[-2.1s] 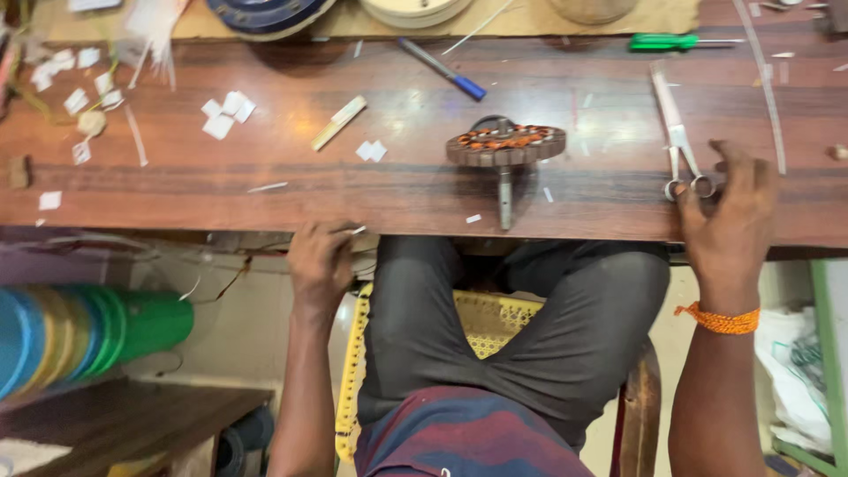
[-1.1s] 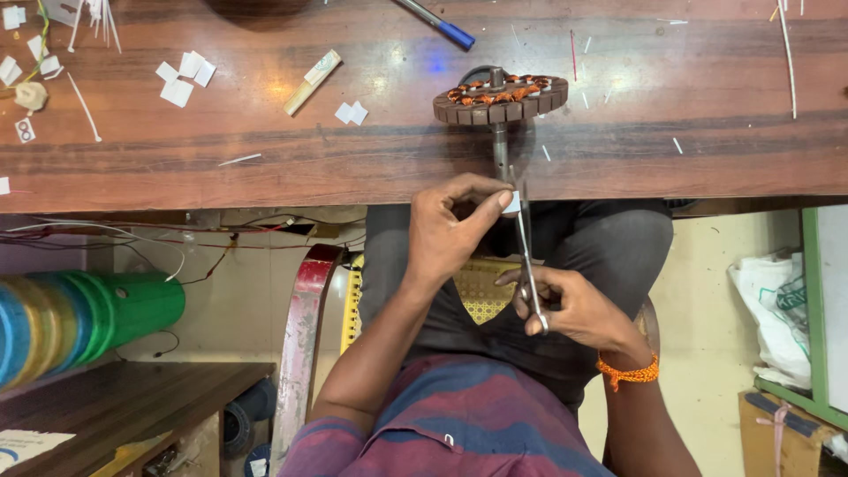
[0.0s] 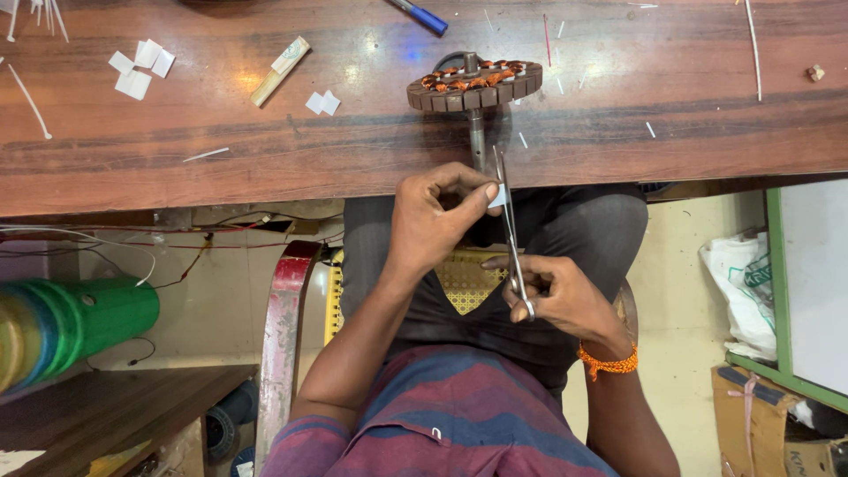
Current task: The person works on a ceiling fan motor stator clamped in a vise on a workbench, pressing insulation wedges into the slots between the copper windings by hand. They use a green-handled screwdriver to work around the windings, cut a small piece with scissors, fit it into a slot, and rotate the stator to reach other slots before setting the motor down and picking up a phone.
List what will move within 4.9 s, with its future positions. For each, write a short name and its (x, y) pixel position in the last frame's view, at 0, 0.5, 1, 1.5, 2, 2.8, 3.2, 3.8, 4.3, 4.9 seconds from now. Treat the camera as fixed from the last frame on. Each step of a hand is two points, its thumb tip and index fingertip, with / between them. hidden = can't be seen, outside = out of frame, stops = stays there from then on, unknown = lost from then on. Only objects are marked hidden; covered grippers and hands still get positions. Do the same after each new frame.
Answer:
steel scissors: (511, 232) (556, 212) (680, 85) (662, 63) stops
small white insulation paper piece: (497, 196) (498, 190) (496, 247) (493, 218) (497, 222) (512, 221) (508, 219) (511, 222) (502, 253) (500, 238)
left hand: (489, 189)/(492, 186) (490, 185)/(494, 179) (486, 247)/(485, 241) (480, 218)/(481, 217) (488, 228)/(488, 218) (502, 230)/(500, 226) (512, 219)/(505, 211) (503, 235)/(503, 220) (492, 253)/(491, 251) (489, 250)/(484, 248)
right hand: (506, 320)/(490, 268) (529, 284)/(520, 257) (699, 144)/(721, 116) (504, 232)/(499, 197) (509, 237)/(511, 223) (520, 224)/(518, 208) (515, 218)/(516, 212) (524, 223)/(521, 207) (506, 268)/(516, 256) (508, 232)/(500, 221)

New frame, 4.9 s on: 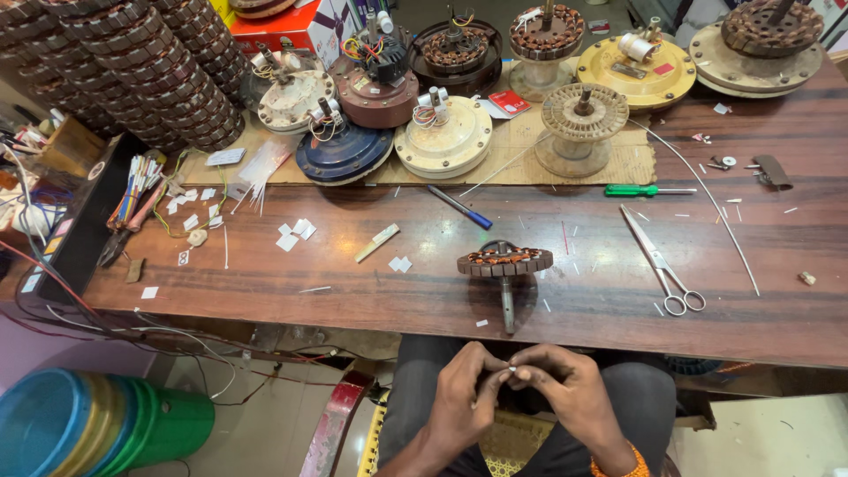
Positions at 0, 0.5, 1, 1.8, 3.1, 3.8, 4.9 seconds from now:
fan stator with copper windings and shaft: (505, 264) (505, 264) (505, 264) (505, 264) (500, 244) (494, 234) (494, 235)
small white insulation paper piece: (511, 370) (507, 371) (507, 393) (536, 349) (511, 262) (500, 247) (497, 233)
left hand: (500, 374)/(495, 371) (498, 373)/(493, 364) (499, 401)/(500, 380) (503, 328)/(510, 271) (501, 255)/(496, 224) (493, 242)/(492, 220) (491, 246)/(489, 224)
right hand: (521, 368)/(516, 360) (510, 378)/(511, 365) (512, 388)/(516, 386) (541, 350)/(543, 349) (517, 263)/(518, 258) (505, 243)/(506, 238) (508, 235)/(503, 225)

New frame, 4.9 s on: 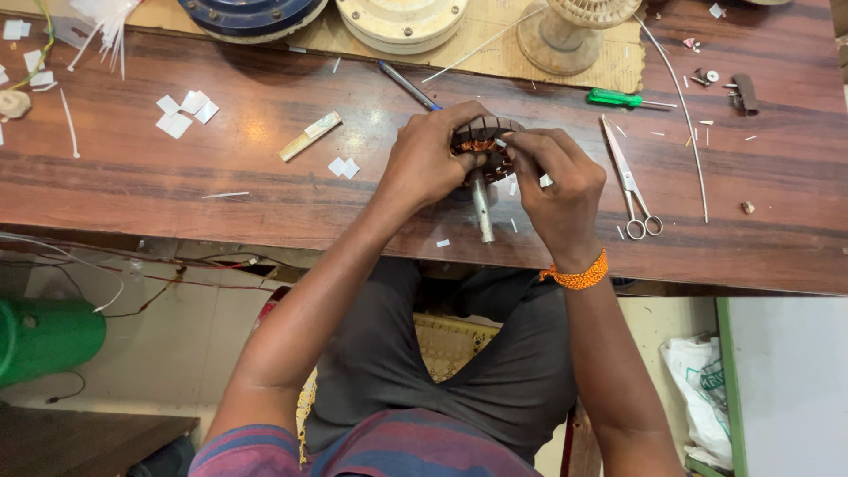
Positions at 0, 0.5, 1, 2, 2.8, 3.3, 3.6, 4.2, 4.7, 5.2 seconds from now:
fan stator with copper windings and shaft: (480, 142) (471, 154) (484, 148) (480, 154) (466, 164) (485, 161) (488, 171) (495, 181) stops
small white insulation paper piece: (501, 143) (494, 154) (502, 141) (486, 156) (472, 162) (499, 163) (502, 178) (507, 192) stops
left hand: (482, 158)/(482, 128) (483, 155)/(498, 130) (494, 150)/(494, 146) (481, 168)/(480, 148) (468, 184)/(468, 167) (483, 185)/(468, 137) (493, 190)/(479, 154) (498, 215)/(483, 170) (500, 203)/(480, 169) (500, 206)/(479, 170)
right hand: (514, 147)/(512, 133) (506, 156)/(511, 145) (514, 145)/(517, 135) (499, 171)/(495, 159) (494, 172)/(479, 165) (494, 169)/(522, 121) (497, 185)/(510, 144) (501, 202)/(515, 150) stops

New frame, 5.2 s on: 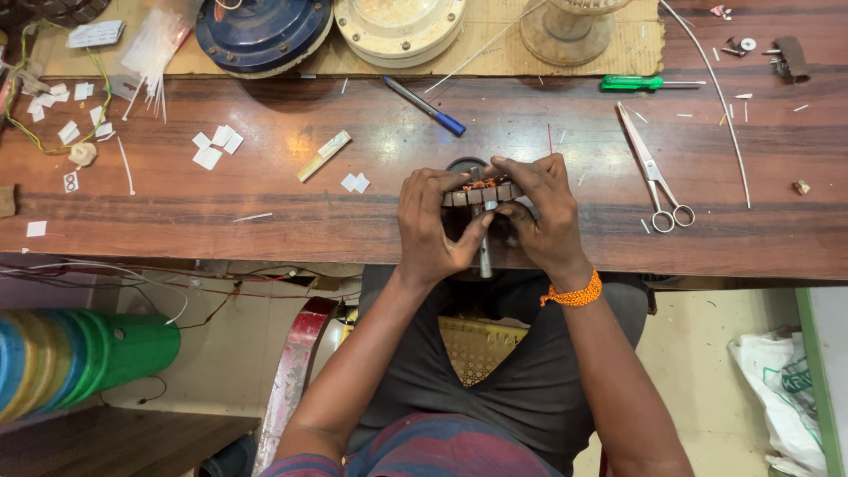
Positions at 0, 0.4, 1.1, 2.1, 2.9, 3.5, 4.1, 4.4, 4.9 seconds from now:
fan stator with copper windings and shaft: (482, 193) (482, 188) (481, 199) (486, 191) (485, 187) (455, 184) (430, 163) (435, 161) (495, 180)
green-handled screwdriver: (647, 83) (647, 83) (647, 83) (647, 83) (647, 83) (647, 83) (647, 83) (647, 83) (716, 62)
small white insulation paper piece: (490, 205) (492, 199) (492, 211) hidden (585, 213) (606, 176) stops
left hand: (489, 213)/(462, 181) (491, 207)/(463, 175) (491, 217)/(461, 187) (467, 214)/(462, 192) (472, 215)/(468, 183) (426, 195)/(438, 152) (459, 189)/(401, 156) (454, 183)/(405, 145) (498, 220)/(500, 150)
right hand: (488, 205)/(495, 157) (494, 198)/(498, 149) (494, 207)/(496, 166) (518, 212)/(507, 209) (596, 221)/(591, 216) (539, 192)/(534, 167) (492, 242)/(482, 215) (643, 78)/(634, 61) (678, 71)/(684, 59)

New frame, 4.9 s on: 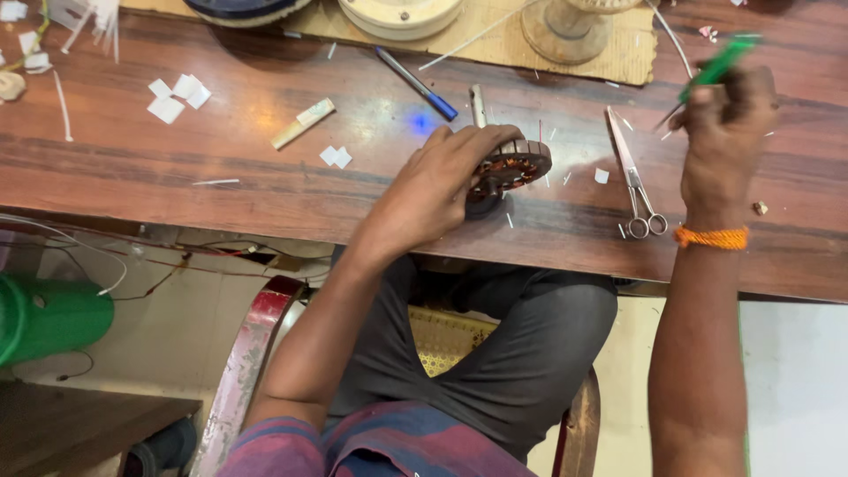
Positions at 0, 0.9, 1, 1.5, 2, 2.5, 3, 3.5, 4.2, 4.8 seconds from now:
fan stator with copper windings and shaft: (497, 166) (474, 167) (473, 166) (470, 171) (469, 167) (480, 176) (482, 175) (476, 161) (488, 166) (494, 163)
green-handled screwdriver: (708, 77) (588, 152) (568, 155) (527, 157) (527, 181) (615, 172) (578, 174) (524, 190) (619, 167) (685, 151)
left hand: (494, 208)/(507, 134) (466, 181)/(465, 143) (466, 180)/(466, 136) (460, 187)/(462, 146) (465, 184)/(460, 144) (481, 195)/(467, 151) (482, 190)/(503, 145) (476, 175)/(487, 139) (482, 176)/(498, 140) (488, 176)/(505, 144)
right hand: (684, 78)/(690, 66) (553, 148)/(634, 110) (535, 159)/(602, 124) (493, 160)/(532, 116) (499, 174)/(543, 149) (604, 168)/(714, 138) (559, 175)/(629, 141) (508, 184)/(554, 168) (653, 143)/(659, 118) (514, 179)/(498, 155)

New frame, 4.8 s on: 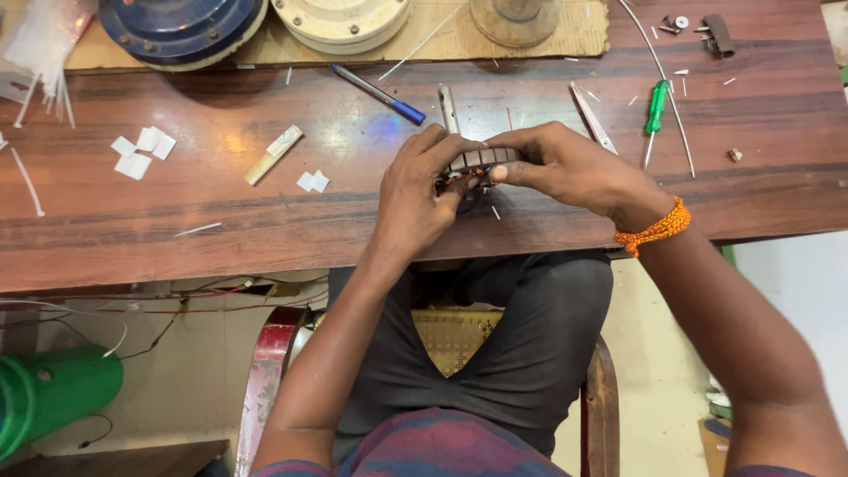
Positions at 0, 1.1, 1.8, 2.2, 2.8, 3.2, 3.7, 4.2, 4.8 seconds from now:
fan stator with copper windings and shaft: (469, 166) (462, 142) (471, 171) (469, 171) (466, 169) stops
small white insulation paper piece: (577, 154) (577, 154) (569, 153) (545, 155) (500, 159) (489, 159) (492, 170) (483, 173) (479, 171)
left hand: (465, 180)/(476, 147) (464, 138)/(452, 95) (465, 181)/(471, 139) (466, 184)/(471, 145) (465, 184)/(471, 141) (462, 178)/(466, 136) (461, 183)/(466, 139) (461, 183)/(467, 142) (457, 186)/(461, 138)
right hand: (492, 179)/(472, 157) (604, 138)/(610, 132) (577, 156)/(570, 134) (605, 138)/(590, 129) (506, 161)/(523, 157) (491, 164)/(501, 155) (499, 169)/(495, 164) (494, 175)/(490, 166) (488, 177)/(490, 167)

